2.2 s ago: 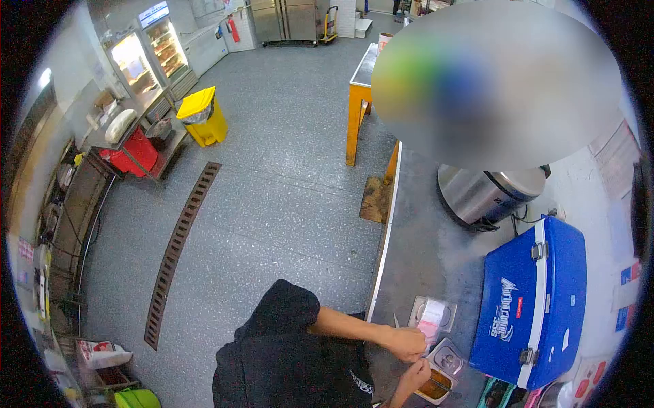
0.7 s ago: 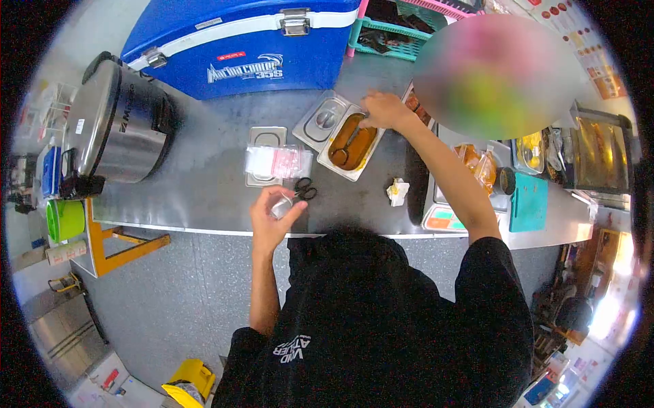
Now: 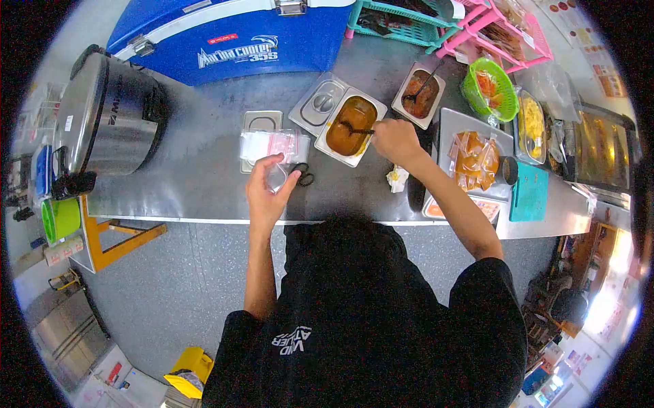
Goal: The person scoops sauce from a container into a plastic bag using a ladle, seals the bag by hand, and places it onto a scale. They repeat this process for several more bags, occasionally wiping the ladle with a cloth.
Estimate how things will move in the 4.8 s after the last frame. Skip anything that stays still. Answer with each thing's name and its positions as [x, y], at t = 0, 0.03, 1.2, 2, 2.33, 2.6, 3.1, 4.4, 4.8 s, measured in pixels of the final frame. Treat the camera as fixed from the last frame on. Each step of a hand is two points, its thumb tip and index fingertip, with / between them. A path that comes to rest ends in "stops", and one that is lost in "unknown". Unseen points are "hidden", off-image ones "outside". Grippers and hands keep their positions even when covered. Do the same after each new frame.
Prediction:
black ladle: [362, 131] [361, 134] [382, 124] [394, 107] [399, 103] [404, 100] [406, 97] stops
small clear zip bag: [276, 176] [276, 177] [298, 139] [333, 107] [361, 105] [369, 103] [368, 100] stops
left hand: [295, 173]/[280, 160] [295, 173]/[280, 160] [321, 138]/[307, 123] [329, 118]/[332, 102] [374, 112]/[365, 91] [387, 111]/[375, 88] [388, 104]/[371, 90] [385, 99]/[371, 89] [379, 105]/[367, 93]
right hand: [374, 138]/[384, 136] [374, 139]/[384, 138] [413, 140]/[413, 141] [428, 130]/[427, 134] [434, 127]/[434, 131] [436, 128]/[438, 129] [438, 126]/[441, 125] [440, 124]/[447, 117] [436, 128]/[441, 123]

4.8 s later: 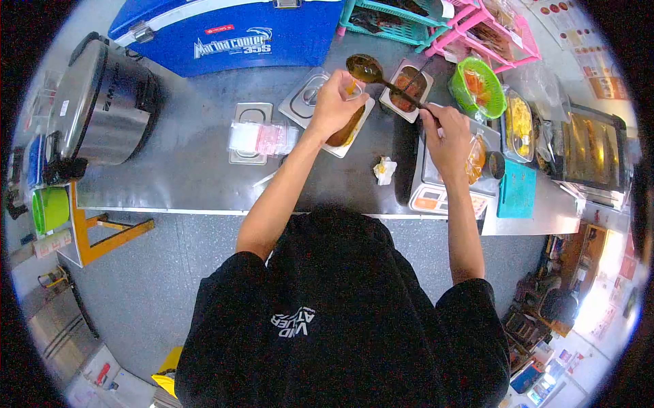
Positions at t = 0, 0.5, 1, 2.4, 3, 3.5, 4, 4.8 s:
black ladle: [392, 88] [392, 91] [352, 100] [345, 108] stops
small clear zip bag: [353, 91] [340, 99] [339, 126] [410, 190] [502, 164] [458, 165] stops
left hand: [367, 95]/[356, 83] [354, 100]/[345, 88] [363, 126]/[371, 87] [396, 174]/[400, 171] [348, 153]/[351, 148] [282, 143]/[274, 138] [292, 138]/[291, 137] [282, 148]/[285, 143]
right hand: [421, 115]/[426, 110] [419, 115]/[420, 113] [378, 111]/[373, 99] [445, 200]/[449, 199] [520, 171]/[518, 171] [464, 171]/[467, 168] [442, 167]/[444, 161] [313, 175]/[309, 179]

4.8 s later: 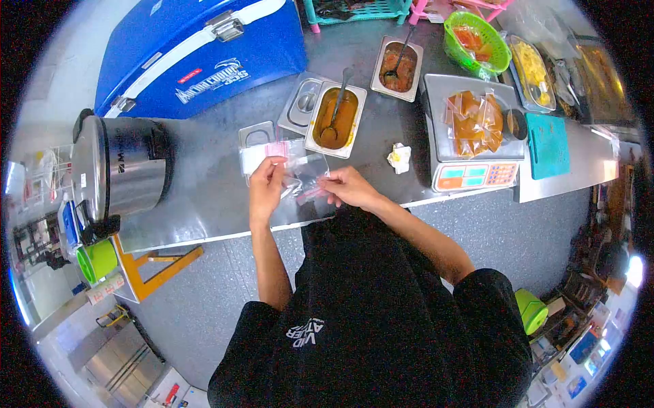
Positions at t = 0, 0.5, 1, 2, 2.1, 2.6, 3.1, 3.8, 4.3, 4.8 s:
black ladle: [337, 107] [337, 107] [337, 107] [337, 107] [337, 107] [337, 107] [337, 107] [354, 126] [360, 123] [359, 139]
small clear zip bag: [304, 177] [327, 180] [352, 197] [353, 172] [349, 180] [355, 182] [323, 166] [297, 151] stops
left hand: [282, 166]/[285, 161] [320, 192]/[323, 191] [364, 207]/[353, 216] [354, 192]/[344, 195] [348, 201]/[338, 193] [352, 196]/[360, 164] [332, 172]/[323, 162] [313, 146]/[304, 142] [316, 147]/[307, 142] [318, 149]/[309, 143]
right hand: [319, 184]/[318, 188] [335, 180]/[328, 179] [356, 222]/[362, 209] [363, 186]/[370, 190] [365, 184]/[372, 189] [352, 200]/[351, 183] [339, 166]/[335, 151] [376, 125]/[378, 125] [378, 131]/[383, 129] [382, 141]/[383, 141]

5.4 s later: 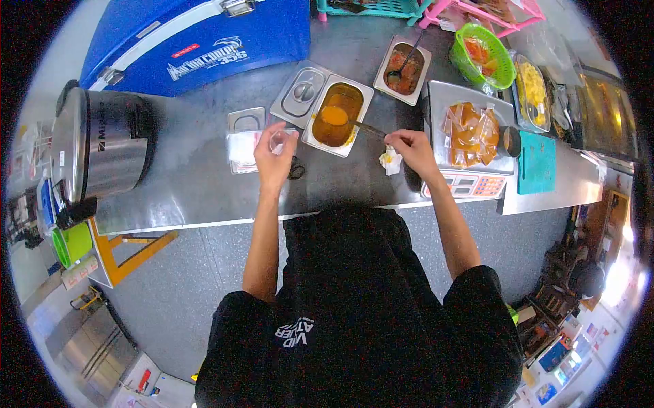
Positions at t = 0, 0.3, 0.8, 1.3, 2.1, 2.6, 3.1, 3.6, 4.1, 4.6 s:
black ladle: [361, 125] [370, 106] [370, 113] [379, 97] [390, 82] [393, 79] [394, 77] [398, 71] [396, 75] [392, 77]
small clear zip bag: [280, 142] [270, 121] [288, 115] [303, 99] [351, 88] [353, 84] [354, 80] [356, 77] stops
left hand: [296, 136]/[286, 131] [297, 115]/[280, 105] [305, 112]/[292, 100] [305, 104]/[304, 91] [367, 89]/[353, 73] [370, 87]/[354, 70] [376, 82]/[358, 62] [375, 79]/[362, 61] stops
right hand: [390, 139]/[387, 142] [403, 124]/[401, 125] [401, 131]/[400, 130] [412, 119]/[410, 119] [427, 111]/[426, 111] [431, 108]/[430, 106] [432, 106]/[433, 102] [437, 101]/[441, 95] stops

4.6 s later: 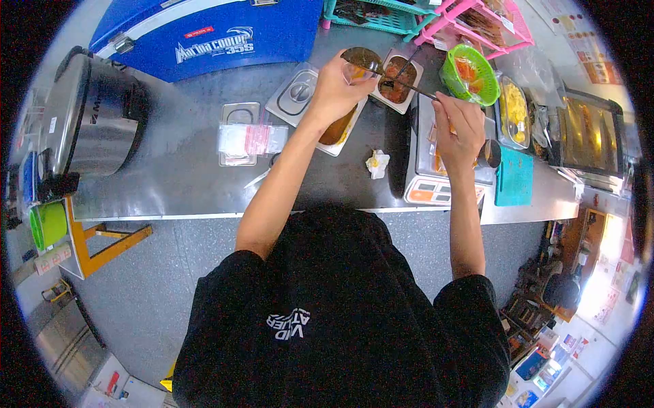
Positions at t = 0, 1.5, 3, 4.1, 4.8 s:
black ladle: [394, 80] [358, 115] [352, 101] stops
small clear zip bag: [357, 74] [318, 120] [371, 122] [499, 153] [494, 151]
left hand: [374, 85]/[370, 64] [346, 120]/[342, 62] [390, 118]/[393, 110] [333, 134]/[336, 127] [351, 185]/[354, 177]
right hand: [435, 104]/[439, 95] [375, 107]/[377, 98] [410, 121]/[410, 116] [511, 161]/[505, 154] [384, 174]/[394, 158]

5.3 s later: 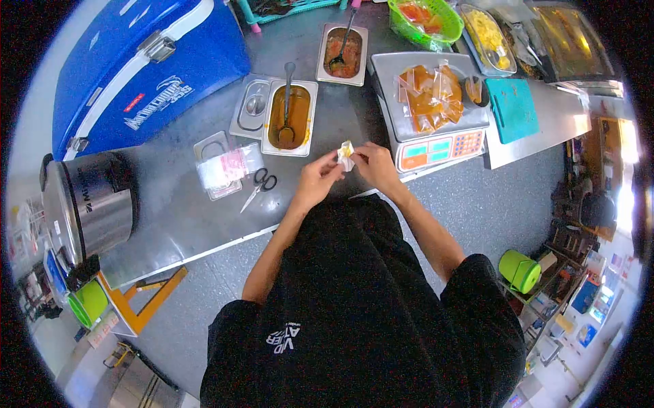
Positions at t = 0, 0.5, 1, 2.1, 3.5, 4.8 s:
small clear zip bag: hidden hidden hidden hidden [278, 191] [250, 205]
crumpled stained white tissue: [345, 155] [335, 148] [339, 130] stops
left hand: [341, 167]/[341, 156] [336, 152]/[339, 147] [345, 183]/[338, 157] [237, 147]/[228, 143] [276, 202]/[282, 201] [255, 212]/[251, 187]
right hand: [355, 155]/[354, 152] [341, 159]/[344, 158] [368, 141]/[368, 133] [341, 154]/[337, 160] [278, 207]/[287, 208] [260, 194]/[272, 195]

